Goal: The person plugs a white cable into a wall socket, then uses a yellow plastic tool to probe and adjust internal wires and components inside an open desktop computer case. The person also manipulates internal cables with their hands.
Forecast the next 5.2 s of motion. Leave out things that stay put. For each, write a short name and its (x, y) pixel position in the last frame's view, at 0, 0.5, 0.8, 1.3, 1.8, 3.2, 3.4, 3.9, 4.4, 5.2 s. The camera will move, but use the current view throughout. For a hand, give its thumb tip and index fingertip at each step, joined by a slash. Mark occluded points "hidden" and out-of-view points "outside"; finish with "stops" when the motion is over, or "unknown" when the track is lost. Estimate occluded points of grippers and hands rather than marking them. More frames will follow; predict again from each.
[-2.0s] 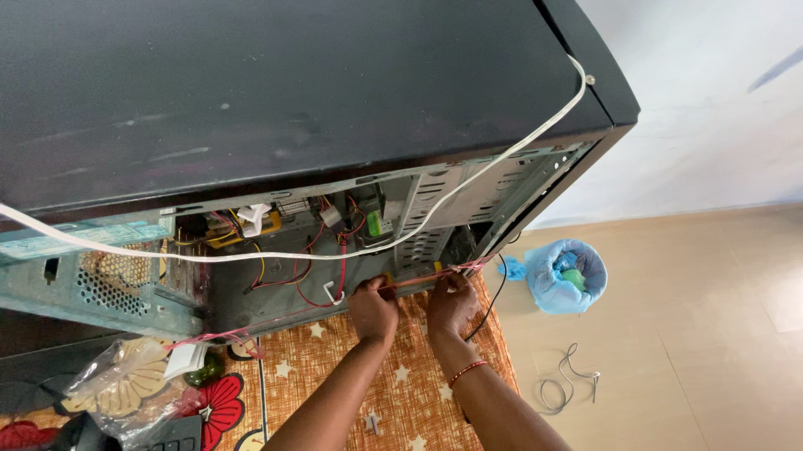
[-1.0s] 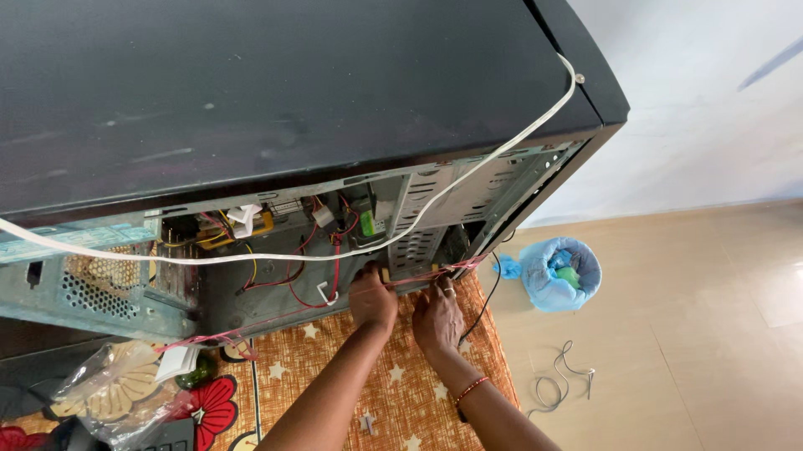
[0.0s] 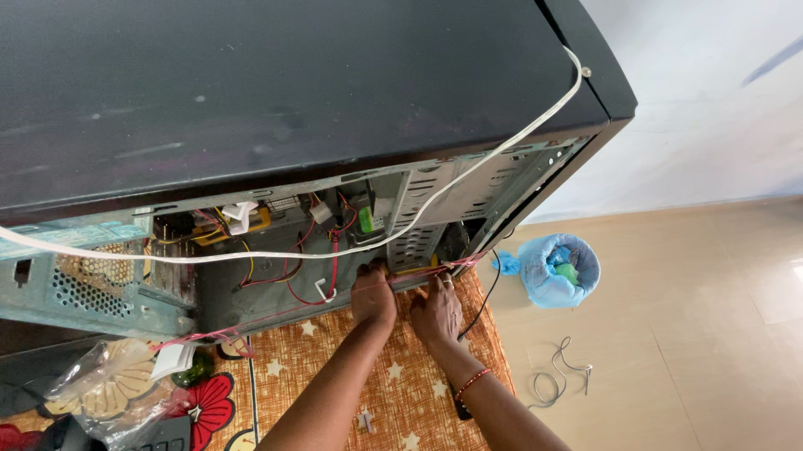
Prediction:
yellow plastic tool: (412, 269) (410, 270) (408, 270) (405, 298) stops
left hand: (379, 274)/(381, 272) (378, 273)/(378, 275) (378, 280)/(377, 276) (395, 312)/(369, 283) (394, 345)/(365, 306) (146, 324)/outside (197, 278)/(46, 202) (307, 275)/(237, 202) (260, 327)/(139, 292) (226, 314)/(166, 278)
right hand: (419, 300)/(430, 275) (418, 303)/(434, 274) (419, 304)/(434, 268) (415, 313)/(420, 280) (409, 340)/(424, 302) (440, 270)/(545, 208) (394, 253)/(469, 154) (311, 291)/(349, 174) (305, 354)/(331, 271) (274, 361)/(265, 301)

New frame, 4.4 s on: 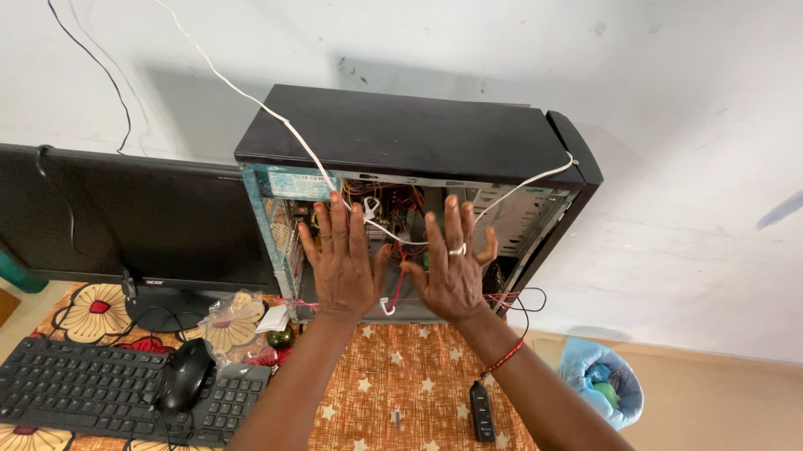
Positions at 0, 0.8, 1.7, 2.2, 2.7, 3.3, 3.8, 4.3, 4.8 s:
left hand: (386, 246)/(353, 206) (352, 261)/(334, 228) (356, 252)/(349, 220) (357, 247)/(353, 222) (364, 246)/(350, 227) (364, 242)/(354, 226) (355, 246)/(350, 216) (347, 244)/(345, 227) (353, 245)/(350, 220)
right hand: (407, 261)/(432, 213) (370, 298)/(375, 258) (385, 235)/(385, 213) (390, 246)/(401, 214) (382, 241)/(391, 221) (374, 231)/(384, 217) (378, 231)/(384, 226) (381, 235)/(391, 220) (380, 239)/(387, 220)

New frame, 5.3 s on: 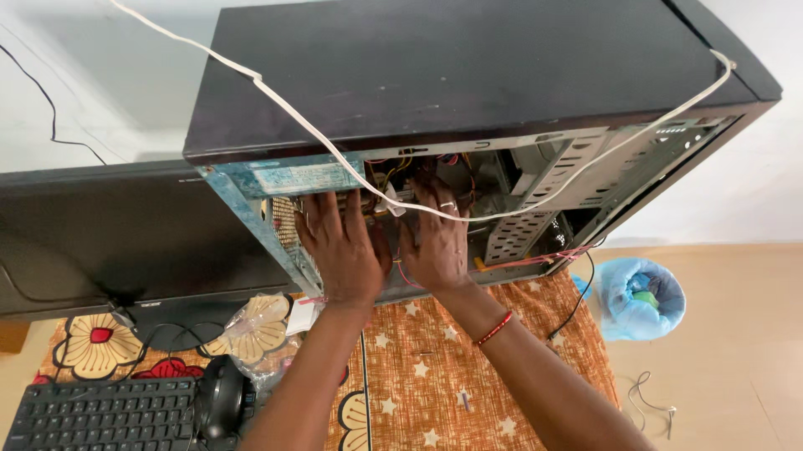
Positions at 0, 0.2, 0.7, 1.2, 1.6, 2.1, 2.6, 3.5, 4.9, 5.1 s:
left hand: (376, 229)/(353, 192) (381, 242)/(356, 205) (373, 254)/(343, 219) (377, 262)/(349, 231) (397, 245)/(370, 216) (412, 224)/(380, 192) (412, 205)/(375, 176) (396, 206)/(383, 192) (350, 209)/(320, 183) (352, 207)/(321, 184)
right hand: (402, 224)/(417, 180) (391, 242)/(419, 194) (395, 252)/(428, 195) (401, 260)/(430, 201) (417, 243)/(441, 186) (425, 227)/(447, 169) (422, 222)/(443, 163) (412, 208)/(442, 148) (357, 220)/(347, 204) (360, 223)/(348, 208)

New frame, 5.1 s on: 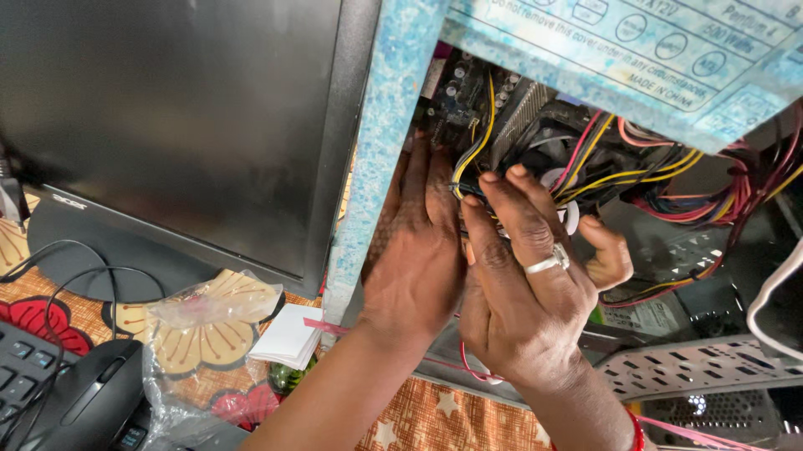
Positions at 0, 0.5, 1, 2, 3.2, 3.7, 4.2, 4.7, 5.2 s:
left hand: (456, 209)/(432, 144) (466, 241)/(440, 170) (463, 265)/(444, 197) (540, 319)/(511, 217) outside/(660, 326) unknown
right hand: (481, 238)/(474, 202) (476, 237)/(466, 198) (482, 247)/(465, 202) (555, 324)/(652, 240) outside/(796, 398) unknown

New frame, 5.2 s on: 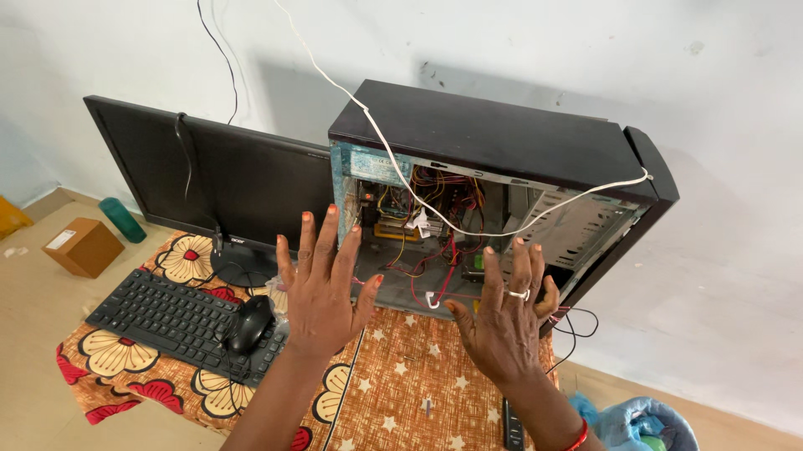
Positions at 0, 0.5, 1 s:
left hand: (377, 273)/(356, 227) (374, 289)/(353, 245) (359, 307)/(338, 261)
right hand: (449, 301)/(485, 252) (443, 316)/(480, 266) (436, 332)/(471, 281)

